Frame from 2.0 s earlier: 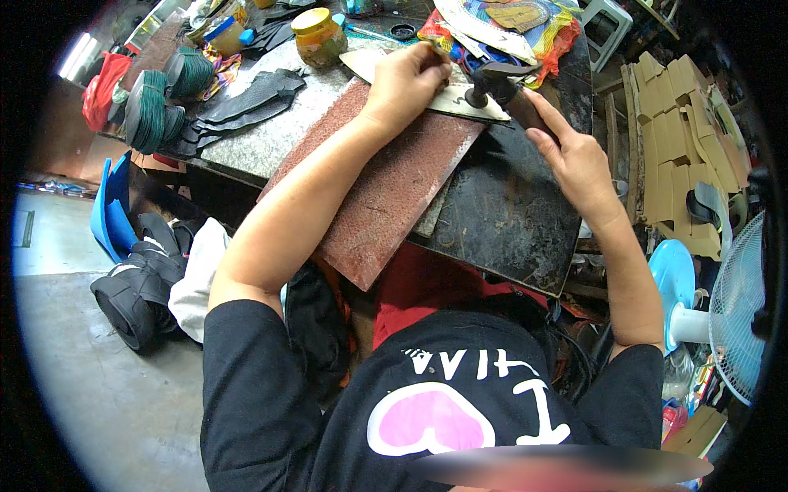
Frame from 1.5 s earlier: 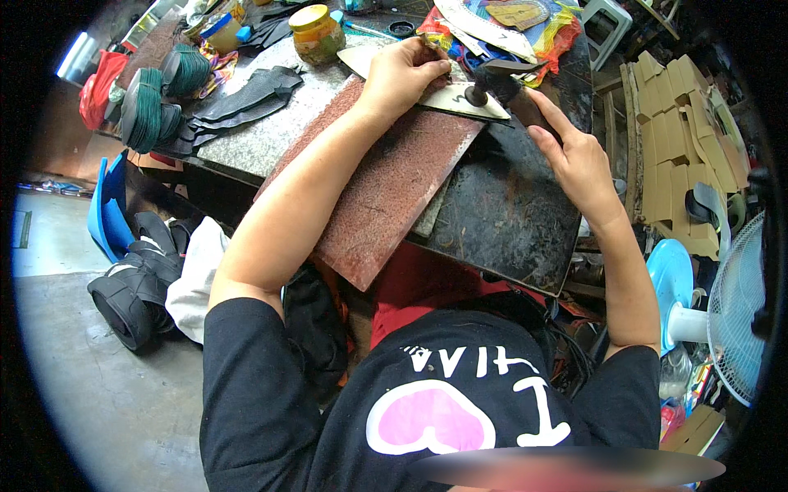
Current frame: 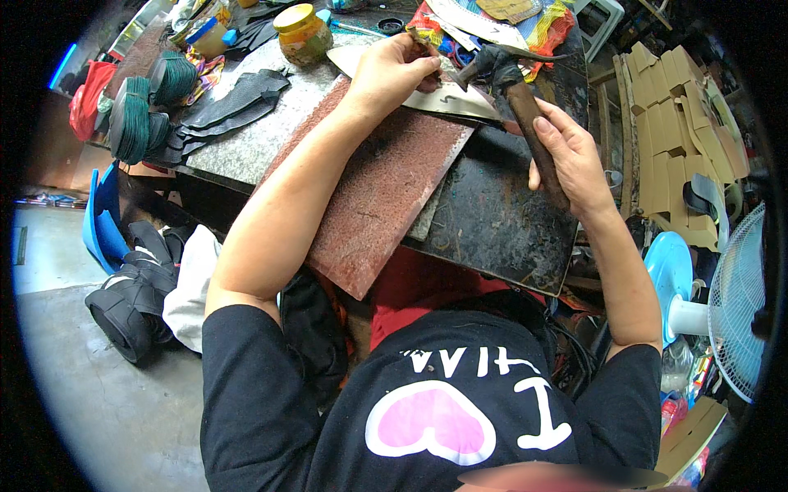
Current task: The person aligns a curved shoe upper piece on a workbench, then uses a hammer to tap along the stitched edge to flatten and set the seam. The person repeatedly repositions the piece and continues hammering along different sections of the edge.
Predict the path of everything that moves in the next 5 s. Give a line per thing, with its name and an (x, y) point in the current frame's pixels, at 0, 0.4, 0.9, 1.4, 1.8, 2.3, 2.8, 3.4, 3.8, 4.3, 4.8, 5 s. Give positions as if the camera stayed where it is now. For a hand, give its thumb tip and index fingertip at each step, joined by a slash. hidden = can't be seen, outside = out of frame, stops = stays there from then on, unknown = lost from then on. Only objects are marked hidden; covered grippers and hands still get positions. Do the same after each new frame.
wooden-handled hammer: (522, 105) (524, 108) (594, 52) (521, 101) (518, 104) (521, 104) (638, 55) (521, 105) (521, 105) (523, 105) (611, 57) (547, 73)
curved cream shoe template: (443, 95) (437, 98) (448, 97) (445, 97) (436, 97) (433, 97) (452, 101) (429, 94) (437, 98) (436, 97) (454, 101) (461, 102)
thin metal punch tool: (425, 48) (432, 51) (432, 50) (432, 48) (432, 47) (428, 48) (424, 45) (421, 41) (441, 50) (437, 48) (442, 50) (444, 51)
left hand: (438, 59)/(438, 55) (443, 64)/(441, 58) (458, 74)/(452, 63) (451, 71)/(445, 60) (445, 60)/(445, 59) (442, 60)/(445, 58) (461, 74)/(457, 65) (442, 52)/(444, 50) (453, 65)/(450, 61) (450, 60)/(449, 58) (467, 74)/(462, 63) (472, 76)/(468, 63)
right hand: (539, 117)/(522, 97) (534, 134)/(533, 96) (611, 82)/(593, 45) (533, 127)/(533, 82) (528, 132)/(529, 89) (530, 127)/(530, 90) (635, 82)/(627, 34) (529, 131)/(531, 89) (531, 130)/(531, 90) (533, 127)/(531, 91) (615, 97)/(613, 49) (580, 96)/(584, 51)

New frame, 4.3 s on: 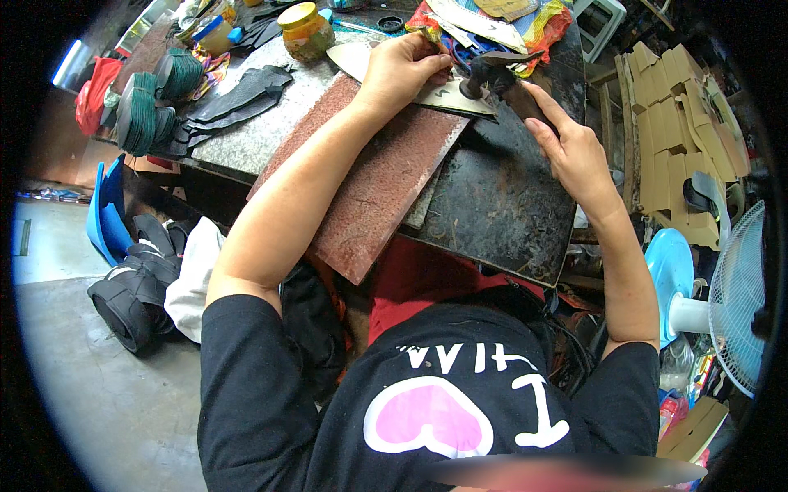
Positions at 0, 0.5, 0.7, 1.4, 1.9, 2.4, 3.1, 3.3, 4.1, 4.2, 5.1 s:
wooden-handled hammer: (518, 98) (600, 46) (538, 65) (519, 101) (522, 103) (661, 61) (547, 75) (542, 100) (549, 111) stops
curved cream shoe template: (435, 92) (452, 95) (458, 97) (448, 96) (442, 96) (378, 72) (442, 80) (377, 70) (500, 113) (499, 114) (504, 146)
thin metal punch tool: (435, 44) (440, 46) (442, 47) (449, 51) (438, 43) (473, 53) (430, 33) (437, 30) (436, 59) (418, 76) (409, 94)
left hand: (448, 56)/(446, 55) (463, 69)/(458, 59) (468, 71)/(464, 58) (455, 63)/(450, 57) (452, 58)/(449, 58) (474, 69)/(468, 58) (452, 47)/(452, 48) (458, 46)/(452, 44) (429, 83)/(420, 69) (413, 92)/(404, 77) (521, 197)/(517, 181)
right hand: (528, 120)/(527, 85) (604, 85)/(602, 39) (570, 86)/(575, 43) (531, 119)/(531, 78) (529, 129)/(530, 92) (609, 82)/(613, 33) (562, 113)/(562, 78) (559, 120)/(557, 96) (559, 151)/(563, 136) (558, 151)/(564, 131) (535, 211)/(546, 171)

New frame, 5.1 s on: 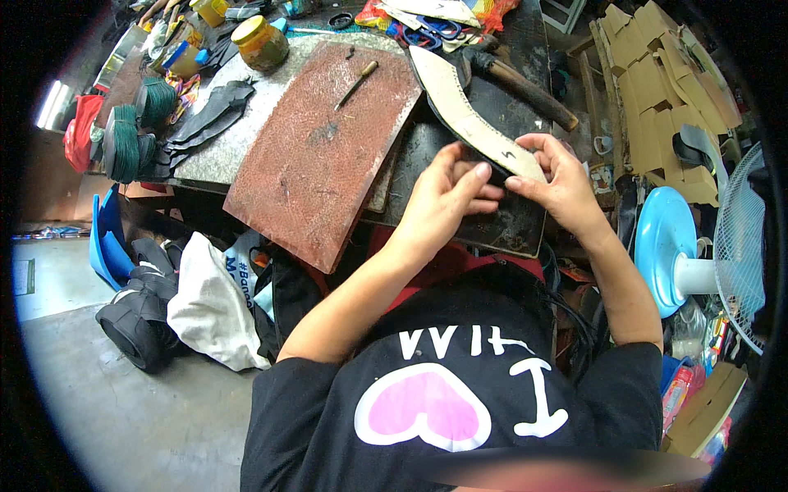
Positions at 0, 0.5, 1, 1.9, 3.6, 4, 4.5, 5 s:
curved cream shoe template: (465, 119) (462, 115) (545, 68) (480, 91) (473, 83) stops
black leather shoe upper piece: (474, 153) (455, 134) (462, 178) (446, 202) (207, 105) (186, 113) stops
left hand: (485, 167)/(483, 153) (482, 154)/(481, 142) (456, 183)/(462, 158) (442, 228)/(447, 195) (238, 105)/(224, 93) (243, 89)/(213, 74) (361, 105)/(340, 78) (321, 80)/(314, 72)
right hand: (506, 181)/(514, 138) (510, 174)/(509, 161) (611, 101)/(601, 91) (498, 156)/(510, 137) (448, 158)/(437, 126) (441, 157)/(437, 140) (438, 166)/(435, 152) (448, 149)/(442, 140)

